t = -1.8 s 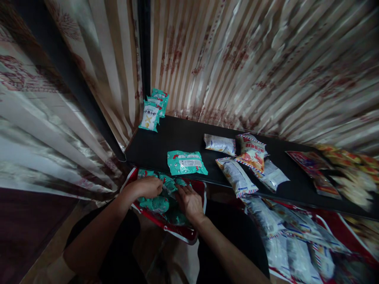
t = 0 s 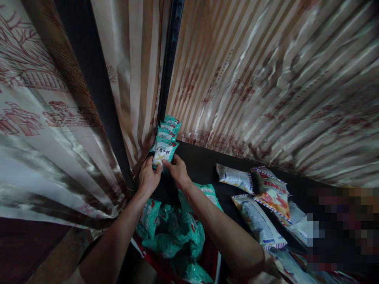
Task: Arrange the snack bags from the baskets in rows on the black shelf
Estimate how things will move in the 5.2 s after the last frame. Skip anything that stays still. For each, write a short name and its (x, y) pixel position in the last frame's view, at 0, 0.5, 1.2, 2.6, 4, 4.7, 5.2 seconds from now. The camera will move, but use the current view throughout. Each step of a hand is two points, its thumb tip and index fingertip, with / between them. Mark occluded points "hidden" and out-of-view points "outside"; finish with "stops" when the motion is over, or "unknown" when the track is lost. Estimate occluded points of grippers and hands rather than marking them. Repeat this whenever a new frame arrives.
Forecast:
teal and white snack bag: (164, 155) (161, 151) stops
teal and white snack bag: hidden hidden hidden (154, 246) (163, 256) (158, 170) (155, 167)
left hand: (159, 166)/(154, 156) (155, 167)/(154, 156) (159, 188)/(163, 183) (152, 266)/(148, 251) (156, 268)/(168, 253) (156, 210)/(154, 190) (151, 198)/(149, 181)
right hand: (164, 160)/(166, 155) (160, 159)/(162, 155) (176, 225)/(170, 220) (166, 253)/(167, 229) outside/(168, 261) (159, 181)/(165, 170) (155, 175)/(157, 168)

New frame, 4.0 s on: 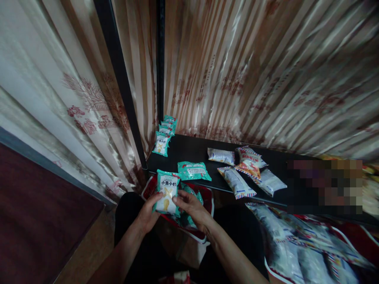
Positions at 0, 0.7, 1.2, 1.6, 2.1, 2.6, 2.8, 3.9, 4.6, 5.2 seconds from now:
teal and white snack bag: (167, 192) (162, 153) (159, 153) stops
teal and white snack bag: hidden hidden hidden hidden hidden (175, 200) (175, 198) (182, 201) (202, 176) (200, 157)
left hand: (163, 193)/(170, 192) (162, 175)/(160, 164) (159, 171)/(156, 161) (159, 170)/(154, 161) (157, 171)/(156, 163) (171, 212)/(174, 202) (171, 210)/(175, 201) (180, 204)/(175, 191) (197, 175)/(195, 172) (190, 157)/(189, 158)
right hand: (173, 199)/(170, 194) (163, 160)/(166, 153) (160, 158)/(161, 154) (159, 158)/(160, 155) (162, 161)/(165, 155) (182, 210)/(177, 200) (181, 205)/(176, 203) (192, 191)/(192, 184) (204, 182)/(199, 175) (207, 165)/(202, 160)

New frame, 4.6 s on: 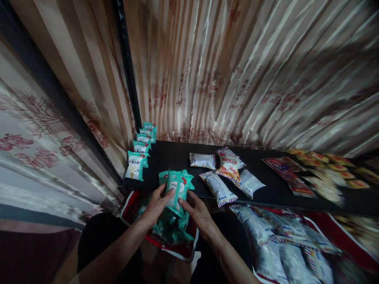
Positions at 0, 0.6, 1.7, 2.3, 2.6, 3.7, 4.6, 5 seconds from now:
flattened teal snack bag: (166, 177) (166, 177) (166, 177) (166, 177) (166, 177) (183, 182) (196, 179) (196, 179)
teal and white snack bag: (178, 192) (174, 171) (165, 138) (162, 135) (161, 135) (160, 139) stops
left hand: (174, 189)/(175, 184) (167, 169)/(167, 170) (163, 147)/(160, 141) (162, 146)/(161, 140) (162, 146)/(161, 142) (178, 193)/(181, 185) (171, 216)/(171, 211) (165, 215)/(167, 208)
right hand: (181, 199)/(178, 189) (183, 177)/(180, 170) (167, 143)/(168, 143) (163, 141)/(164, 140) (162, 140)/(164, 139) (192, 185)/(185, 181) (177, 217)/(174, 202) (182, 210)/(174, 198)

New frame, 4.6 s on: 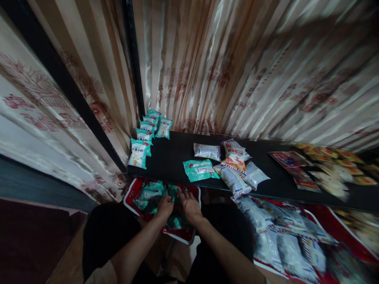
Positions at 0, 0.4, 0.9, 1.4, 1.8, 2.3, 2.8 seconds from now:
teal and white snack bag: hidden hidden (177, 195) (174, 190) (167, 174) (169, 161) (169, 143)
left hand: (173, 204)/(173, 199) (168, 202)/(169, 196) (166, 199)/(165, 187) (163, 195)/(158, 194) (160, 180)/(155, 180) (161, 171)/(157, 169) (163, 162)/(161, 151)
right hand: (179, 204)/(177, 191) (185, 199)/(176, 187) (186, 189)/(178, 184) (192, 171)/(185, 176) (171, 182)/(170, 173) (168, 171)/(169, 166) (169, 150)/(170, 147)

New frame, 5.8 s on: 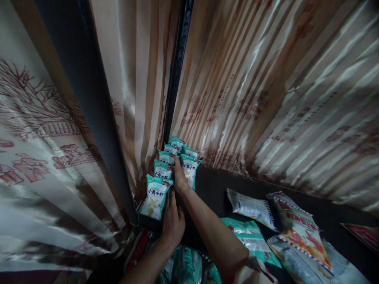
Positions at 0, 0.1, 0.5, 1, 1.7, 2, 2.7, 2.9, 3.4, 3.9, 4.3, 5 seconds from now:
teal and white snack bag: hidden hidden hidden hidden hidden hidden hidden outside outside outside (213, 264) (198, 248)
left hand: (178, 208)/(173, 190) (178, 208)/(173, 190) (180, 208)/(175, 189) (178, 214)/(175, 196) (171, 231)/(172, 214) (188, 245)/(198, 243) outside outside (206, 269)/(195, 274) (199, 263)/(196, 269) (194, 255)/(191, 238) (188, 241)/(198, 224)

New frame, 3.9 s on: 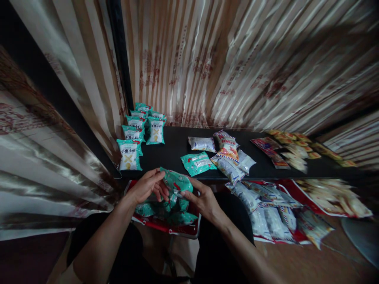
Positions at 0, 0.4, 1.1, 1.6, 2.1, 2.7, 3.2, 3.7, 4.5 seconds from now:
teal and white snack bag: (176, 185) (172, 168) (165, 166) (163, 141) (156, 136) stops
teal and white snack bag: hidden hidden hidden hidden hidden hidden hidden (154, 196) (162, 204)
left hand: (166, 172)/(166, 180) (162, 170)/(161, 166) (161, 169)/(166, 158) (158, 161)/(160, 150) (155, 161)/(157, 150) (154, 160)/(155, 148) (158, 167)/(164, 165) (147, 200)/(150, 199) (161, 201)/(158, 191)
right hand: (182, 191)/(179, 178) (187, 175)/(177, 164) (175, 171)/(168, 158) (169, 149)/(170, 145) (160, 144)/(160, 141) (158, 144)/(159, 141) (172, 170)/(169, 165) (158, 193)/(153, 189) (175, 188)/(173, 189)

